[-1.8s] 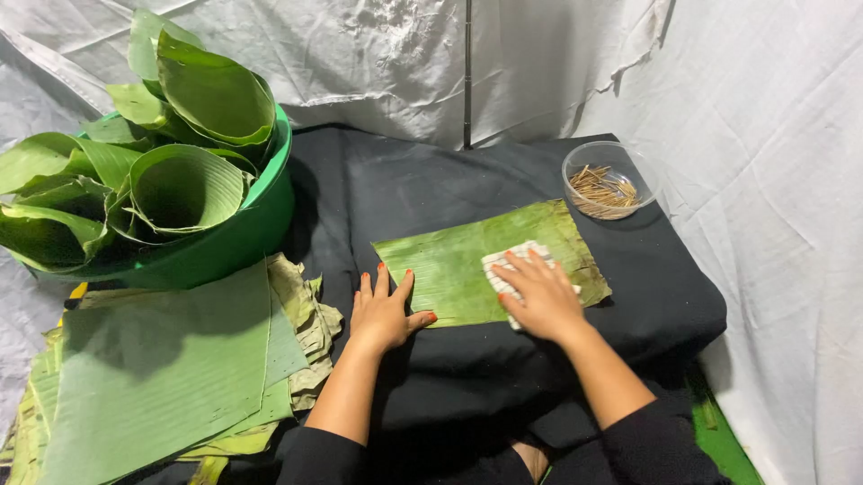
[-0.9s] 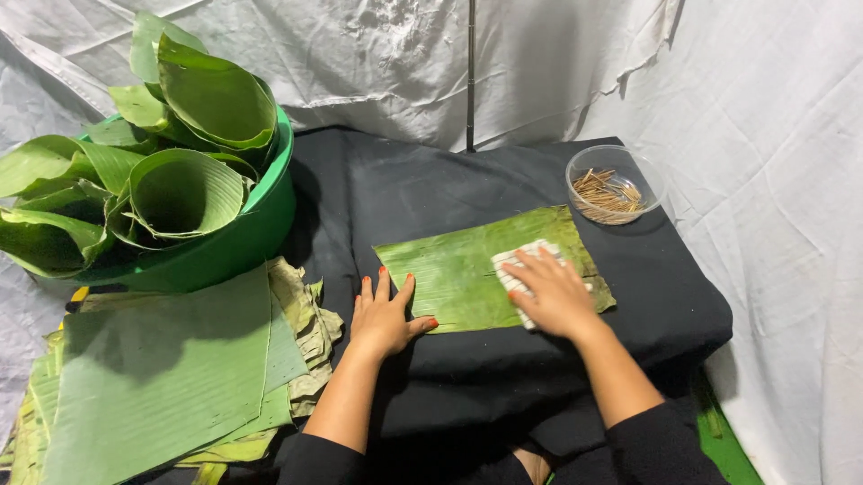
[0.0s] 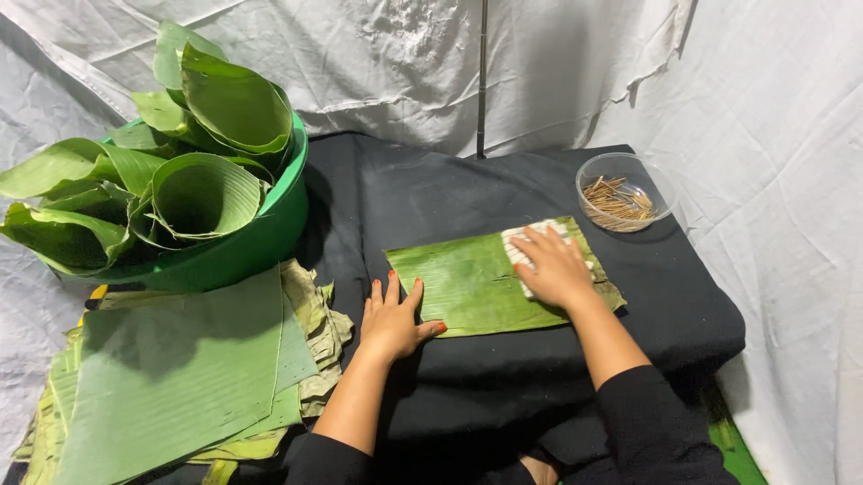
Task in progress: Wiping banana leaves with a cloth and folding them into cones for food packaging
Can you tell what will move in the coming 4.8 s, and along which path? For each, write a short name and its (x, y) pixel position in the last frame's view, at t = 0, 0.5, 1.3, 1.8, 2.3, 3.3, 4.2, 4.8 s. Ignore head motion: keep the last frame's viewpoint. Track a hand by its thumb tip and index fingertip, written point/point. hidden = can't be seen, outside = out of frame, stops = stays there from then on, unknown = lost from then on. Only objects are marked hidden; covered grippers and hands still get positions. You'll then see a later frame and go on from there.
banana leaf with a browned edge: (503, 278) (503, 278) (503, 278) (503, 278) (504, 275) (507, 276) (483, 275) (483, 269)
white checked cloth: (539, 256) (493, 289) (650, 278) (665, 272) stops
left hand: (445, 324)/(418, 284) (445, 324)/(419, 283) (443, 325)/(419, 284) (448, 341)/(432, 293) (434, 330)/(437, 327) (403, 268)/(407, 260) (412, 278)/(384, 241) (416, 296)/(391, 260)
right hand: (518, 263)/(511, 240) (469, 313)/(459, 282) (621, 289)/(615, 259) (635, 280)/(631, 255) (616, 316)/(615, 297) (635, 269)/(637, 260) (547, 265)/(560, 236) (539, 277)/(537, 253)

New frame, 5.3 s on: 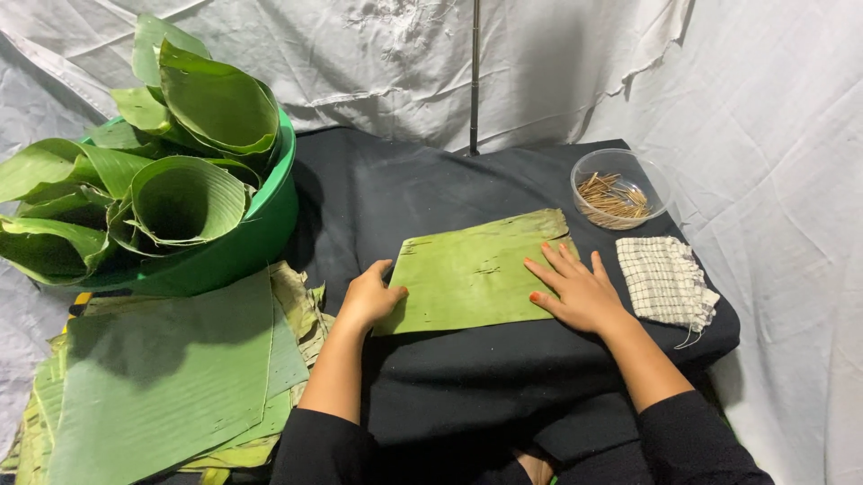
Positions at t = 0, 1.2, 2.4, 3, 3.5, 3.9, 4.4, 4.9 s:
banana leaf with a browned edge: (479, 273) (483, 304) (481, 314) (483, 312) (485, 308) (492, 297) (488, 286) (491, 260)
left hand: (406, 293)/(388, 267) (417, 295)/(415, 270) (443, 288)/(455, 275) (439, 279)/(455, 265) (440, 277)/(444, 276) (439, 292)/(453, 263) (441, 307)/(429, 246) (419, 254)/(428, 246)
right hand: (531, 293)/(528, 264) (515, 321)/(504, 299) (584, 217)/(542, 231) (566, 212)/(537, 227) (523, 250)/(530, 230) (519, 256)/(526, 238) (526, 246)/(523, 236) (525, 255)/(515, 246)

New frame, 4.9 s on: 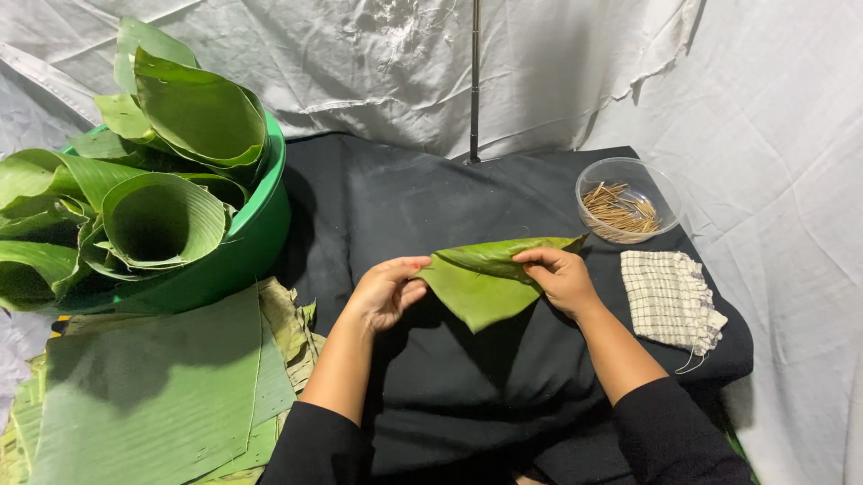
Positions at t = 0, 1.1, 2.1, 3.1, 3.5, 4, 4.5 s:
banana leaf with a browned edge: (491, 275) (477, 255) (494, 294) (500, 287) (499, 296) (501, 292) (508, 289)
left hand: (416, 267)/(426, 258) (476, 325)/(459, 233) (461, 349)/(476, 285) (475, 320)/(482, 279) (484, 307)/(496, 296) (490, 343)/(498, 271) (481, 309)/(494, 286)
right hand: (527, 268)/(516, 259) (507, 298)/(507, 288) (525, 292)/(525, 281) (527, 279)/(526, 268) (523, 278)/(520, 270) stops

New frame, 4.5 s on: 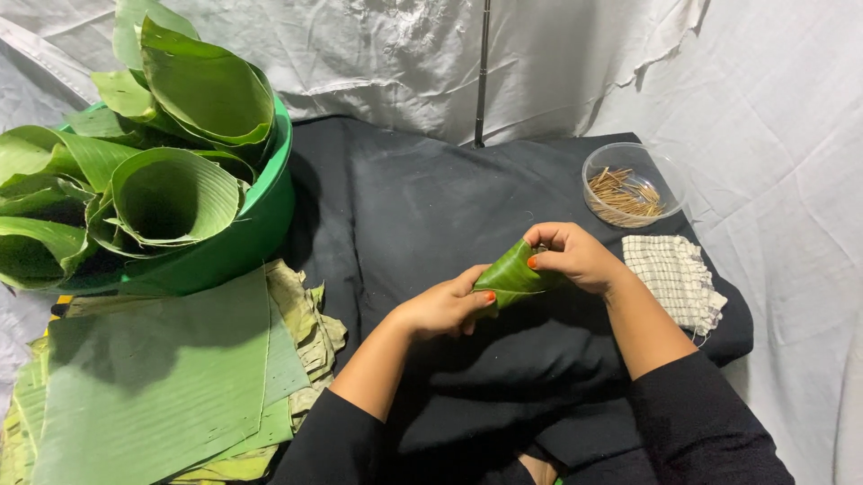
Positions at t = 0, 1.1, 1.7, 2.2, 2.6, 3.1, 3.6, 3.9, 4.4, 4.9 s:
banana leaf with a browned edge: (514, 275) (480, 217) (474, 263) (465, 277) (470, 273) (484, 258) (531, 213) (539, 197) (550, 199) (545, 203)
left hand: (486, 295)/(498, 272) (492, 262)/(473, 227) (471, 263)/(459, 249) (474, 279)/(475, 279) (461, 254)/(462, 258) (470, 250)/(470, 257) (540, 210)/(527, 216) (548, 193)/(532, 202) (566, 199)/(553, 208) (563, 202)/(549, 207)
right hand: (530, 262)/(524, 253) (505, 254)/(507, 224) (507, 280)/(490, 252) (496, 290)/(477, 259) (472, 285)/(478, 243) (471, 312)/(481, 261) (547, 257)/(565, 208) (646, 190)/(644, 173) (606, 195)/(607, 195) (618, 187)/(614, 177)

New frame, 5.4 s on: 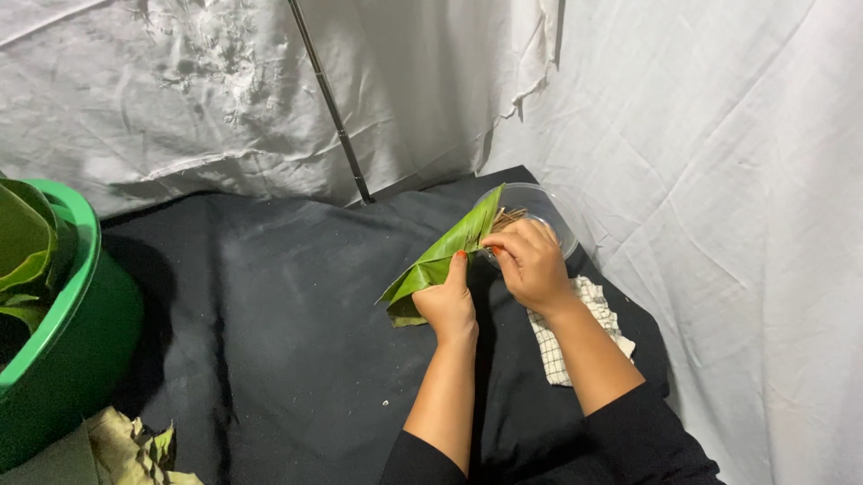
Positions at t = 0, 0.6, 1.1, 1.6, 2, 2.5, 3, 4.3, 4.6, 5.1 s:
banana leaf with a browned edge: (442, 256) (443, 254) (436, 254) (441, 256) (442, 254) (443, 255) (443, 253) (455, 247) (455, 247) (487, 252)
small wooden toothpick: (480, 249) (473, 247) (468, 242) (481, 240) (478, 243) (473, 244) (475, 245) (478, 244) (477, 246) (513, 242)
left hand: (465, 242)/(460, 266) (465, 249)/(455, 258) (458, 240)/(459, 277) (465, 250)/(458, 266) (464, 253)/(454, 260) (461, 256)/(454, 259) (458, 255)/(448, 255) (464, 251)/(450, 245) (465, 253)/(451, 244) (445, 241)/(469, 251)
right hand: (495, 245)/(481, 241) (488, 246)/(479, 242) (483, 248)/(472, 237) (486, 244)/(493, 245) (485, 241)/(489, 246) (481, 243)/(483, 248) (482, 243)/(485, 246) (482, 242)/(486, 243) (479, 243)/(484, 242) (544, 206)/(539, 204)

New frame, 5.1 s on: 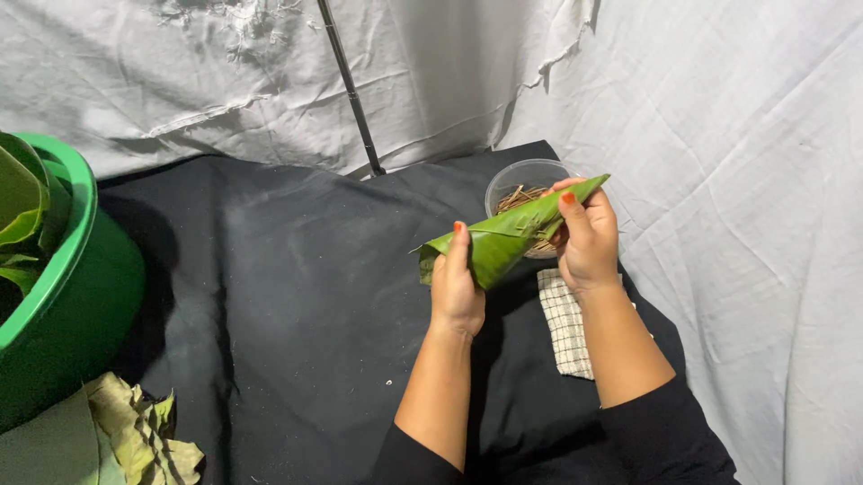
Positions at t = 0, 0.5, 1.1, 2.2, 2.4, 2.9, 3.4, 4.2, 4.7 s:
banana leaf with a browned edge: (502, 236) (471, 237) (431, 207) (539, 217) (521, 257) (406, 245) outside outside outside
small wooden toothpick: (530, 226) (506, 236) (467, 229) (514, 272) (494, 301) (349, 287) hidden hidden hidden
left hand: (458, 221)/(482, 234) (431, 223)/(431, 232) (455, 223)/(384, 225) (486, 268)/(493, 278) (462, 297)/(483, 315) (321, 275)/(342, 278) outside outside outside
right hand: (566, 190)/(561, 188) (567, 196)/(566, 205) (527, 219)/(540, 228) (612, 184)/(564, 157) (601, 215)/(544, 206) (475, 225)/(424, 189) outside outside outside

